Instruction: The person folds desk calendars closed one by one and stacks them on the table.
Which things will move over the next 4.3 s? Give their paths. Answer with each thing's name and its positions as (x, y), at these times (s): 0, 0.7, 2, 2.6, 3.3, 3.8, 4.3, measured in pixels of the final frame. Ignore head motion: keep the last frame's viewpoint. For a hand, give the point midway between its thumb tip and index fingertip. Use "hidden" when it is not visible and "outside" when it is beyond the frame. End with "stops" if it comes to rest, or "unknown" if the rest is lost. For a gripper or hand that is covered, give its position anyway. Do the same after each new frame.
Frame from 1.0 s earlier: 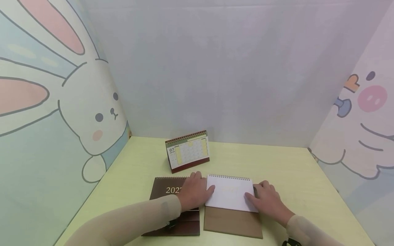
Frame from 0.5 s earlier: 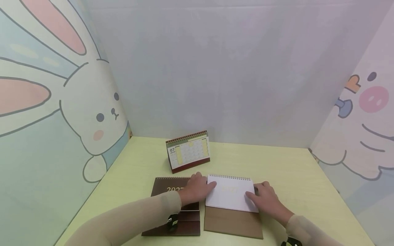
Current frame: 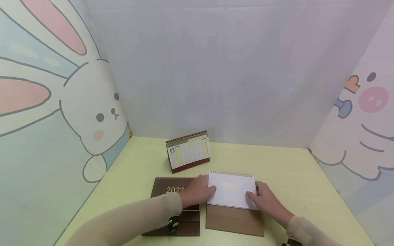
white desk calendar with tan base: (233, 202) (233, 199) (224, 199) (216, 199) (208, 201) (200, 200) (193, 201)
left hand: (214, 186) (211, 182) (201, 181) (194, 182) (187, 184) (185, 184) (177, 184)
right hand: (251, 192) (257, 188) (247, 187) (239, 188) (229, 188) (222, 188) (215, 188)

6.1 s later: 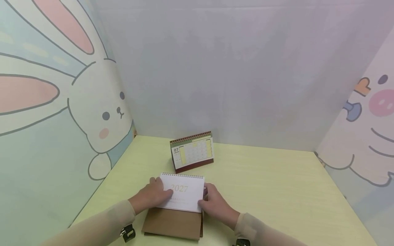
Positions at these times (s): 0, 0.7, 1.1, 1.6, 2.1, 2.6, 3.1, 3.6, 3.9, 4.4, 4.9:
left hand: (162, 190) (161, 190) (161, 191) (162, 192) (160, 180) (163, 155) (164, 146) (168, 145) (169, 145) unknown
right hand: (200, 196) (198, 200) (199, 201) (200, 200) (208, 187) (215, 165) (213, 156) (209, 152) stops

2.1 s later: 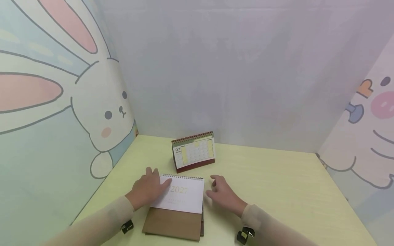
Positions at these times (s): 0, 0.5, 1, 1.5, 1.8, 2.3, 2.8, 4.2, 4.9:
left hand: (161, 179) (164, 154) (166, 145) (170, 144) (171, 144) unknown
right hand: (209, 187) (216, 165) (214, 157) (211, 152) stops

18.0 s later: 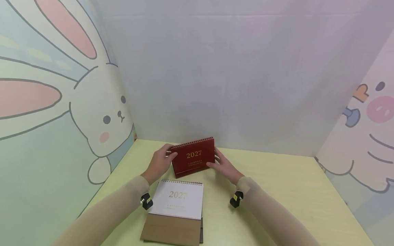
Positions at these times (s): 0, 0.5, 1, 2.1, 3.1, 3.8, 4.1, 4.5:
red desk calendar: (193, 157) (195, 156) (196, 152) (199, 152) (202, 155) (206, 157) (207, 160) (212, 164)
left hand: (176, 151) (176, 149) (177, 146) (178, 140) (181, 144) (185, 144) (186, 145) (190, 147)
right hand: (211, 155) (210, 155) (210, 157) (219, 163) (225, 169) (228, 174) (229, 177) (233, 180)

